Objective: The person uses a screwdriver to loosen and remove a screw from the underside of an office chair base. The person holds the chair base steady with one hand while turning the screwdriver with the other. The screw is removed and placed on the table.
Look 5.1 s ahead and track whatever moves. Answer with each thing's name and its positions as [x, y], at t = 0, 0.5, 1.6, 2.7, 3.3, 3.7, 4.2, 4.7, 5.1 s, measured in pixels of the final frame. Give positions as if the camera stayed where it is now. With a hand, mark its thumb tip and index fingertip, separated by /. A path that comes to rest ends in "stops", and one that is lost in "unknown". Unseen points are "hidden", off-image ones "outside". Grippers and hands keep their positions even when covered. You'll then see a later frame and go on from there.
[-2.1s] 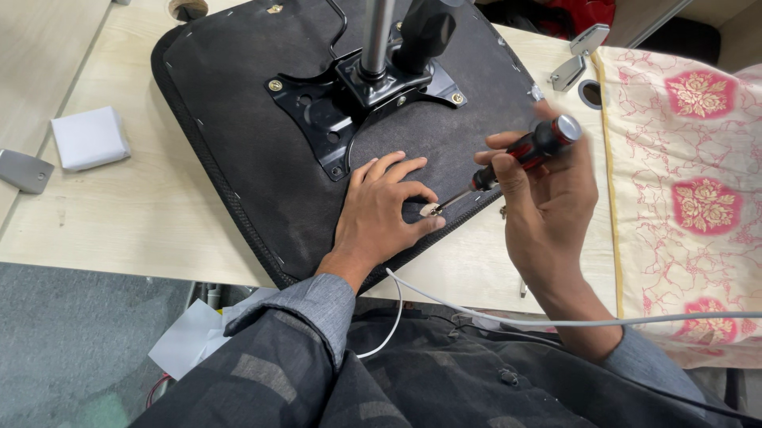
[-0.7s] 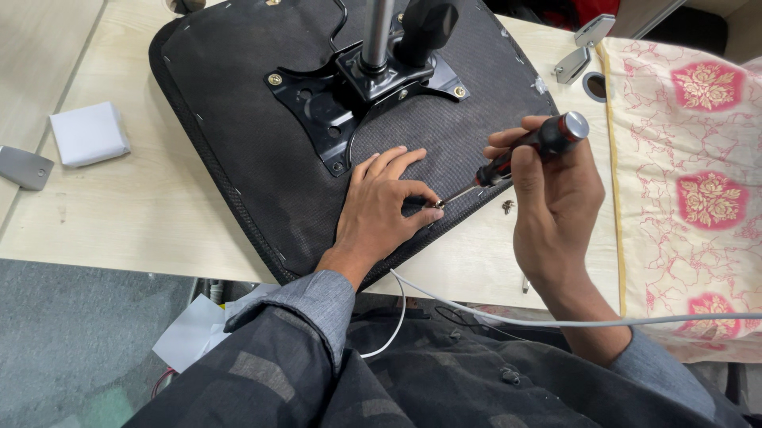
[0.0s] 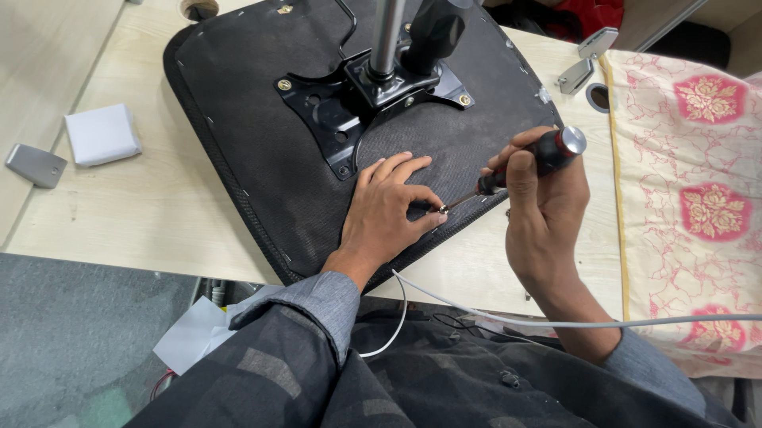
red and black screwdriver: [523, 165] [526, 161] [528, 160] [531, 164] [520, 156] [532, 159] [528, 163] [538, 157] [531, 162]
left hand: [445, 222]/[437, 216] [446, 223]/[436, 217] [446, 226]/[436, 218] [446, 224]/[437, 217] [452, 237]/[437, 214] [450, 236]/[437, 215] [451, 237]/[436, 215] [450, 236]/[435, 215] [446, 225]/[437, 215]
right hand: [520, 159]/[515, 146] [519, 159]/[523, 143] [539, 144]/[518, 148] [534, 153]/[524, 146] [522, 153]/[520, 137] [532, 152]/[533, 131] [519, 153]/[514, 138] [546, 149]/[536, 138] [526, 151]/[519, 132]

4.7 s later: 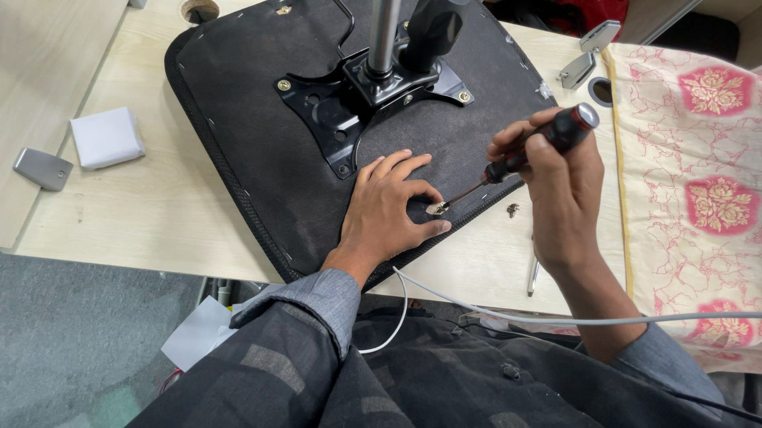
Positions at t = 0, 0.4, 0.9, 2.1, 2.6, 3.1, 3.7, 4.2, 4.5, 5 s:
right hand: [540, 140]/[530, 130] [520, 143]/[513, 124] [504, 154]/[514, 115] [530, 136]/[534, 102] [553, 135]/[539, 104] [547, 141]/[560, 88] [535, 141]/[526, 113] [520, 145]/[509, 137] [515, 147]/[528, 102] [549, 140]/[530, 121]

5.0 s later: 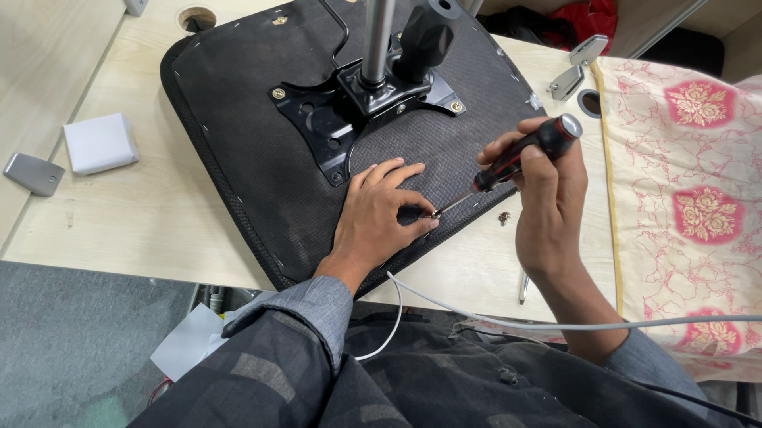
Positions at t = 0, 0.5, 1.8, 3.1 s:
right hand: [538, 149]/[520, 131] [526, 153]/[504, 157] [519, 146]/[516, 113] [499, 163]/[521, 121]

